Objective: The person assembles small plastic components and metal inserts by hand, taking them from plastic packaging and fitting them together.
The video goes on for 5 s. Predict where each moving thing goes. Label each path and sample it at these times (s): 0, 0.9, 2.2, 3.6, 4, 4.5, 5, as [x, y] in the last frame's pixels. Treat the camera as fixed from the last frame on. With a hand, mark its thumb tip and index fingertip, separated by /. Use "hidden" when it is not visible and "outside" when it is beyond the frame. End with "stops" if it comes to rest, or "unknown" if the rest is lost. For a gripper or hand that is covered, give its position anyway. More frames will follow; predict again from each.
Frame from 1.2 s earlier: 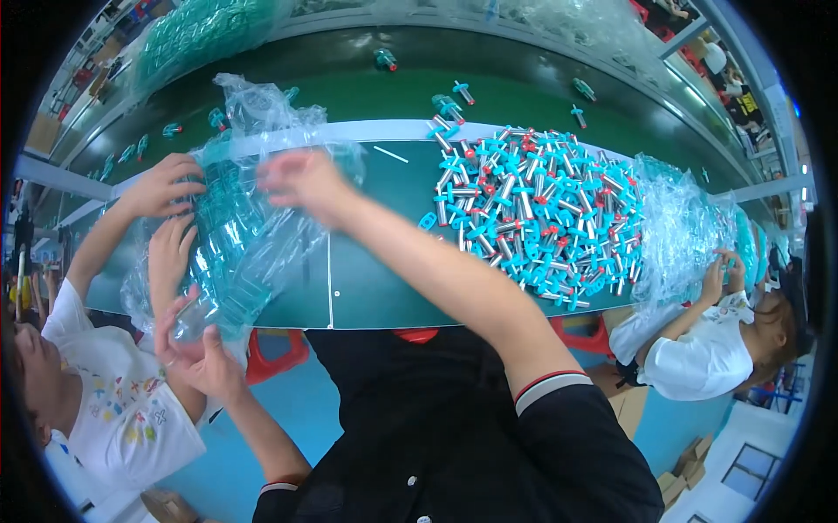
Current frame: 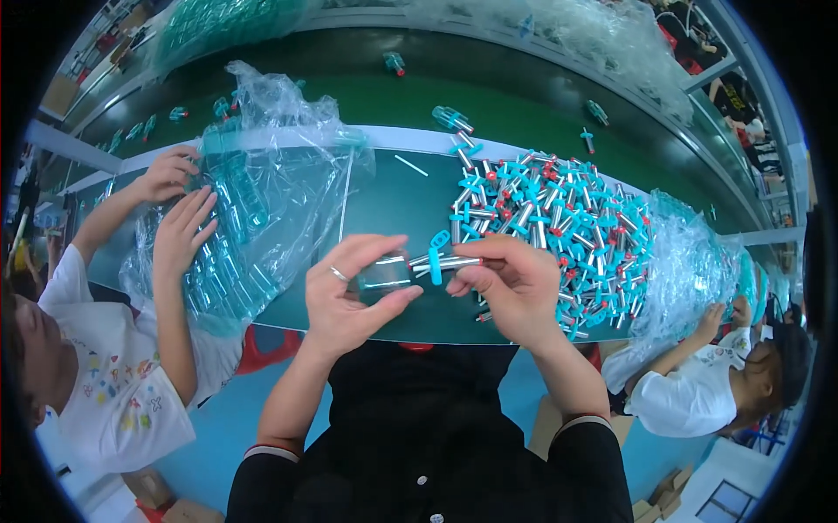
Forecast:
clear teal plastic casing: [384, 272] [404, 306] [402, 347] [397, 319] [353, 320] [415, 104] [391, 98]
metal tube insert with teal plate and red tip: [441, 263] [429, 301] [427, 349] [412, 321] [370, 319] [423, 112] [397, 108]
clear teal plastic casing: hidden hidden hidden hidden hidden [256, 271] [257, 328]
left hand: [414, 294]/[401, 247] [435, 321]/[430, 276] [430, 366]/[441, 323] [409, 326]/[422, 286] [390, 324]/[378, 273] [272, 279]/[251, 274] [271, 340]/[235, 330]
right hand: [460, 270]/[456, 253] [452, 300]/[447, 286] [462, 350]/[452, 346] [421, 322]/[427, 306] [401, 305]/[405, 293] [367, 139]/[363, 125] [298, 177]/[291, 165]

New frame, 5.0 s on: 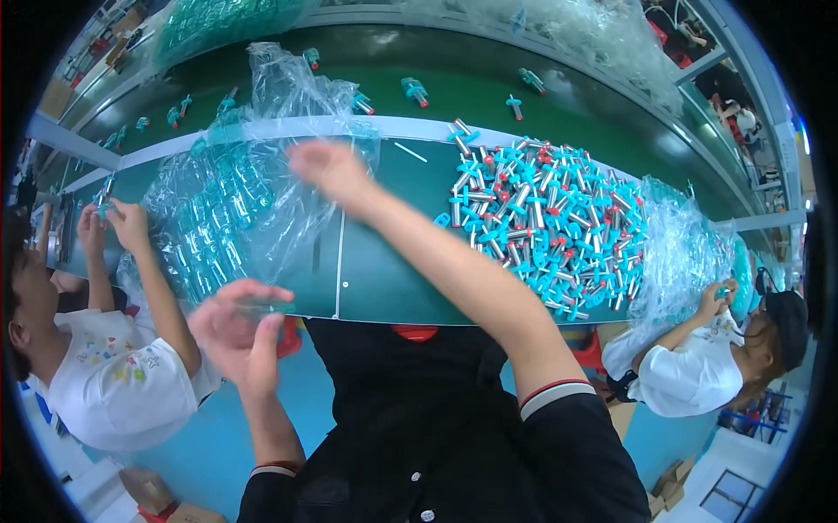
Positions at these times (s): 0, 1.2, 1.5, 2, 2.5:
clear teal plastic casing: [257, 310] [386, 272] [403, 272] [387, 288] [438, 290]
metal tube insert with teal plate and red tip: hidden [416, 261] [430, 262] [421, 291] [465, 297]
left hand: [271, 323]/[235, 312] [416, 280]/[407, 237] [436, 285]/[431, 242] [408, 304]/[402, 267] [467, 327]/[480, 281]
right hand: [295, 169]/[288, 157] [439, 254]/[430, 243] [455, 265]/[446, 249] [437, 293]/[430, 292] [494, 305]/[484, 301]

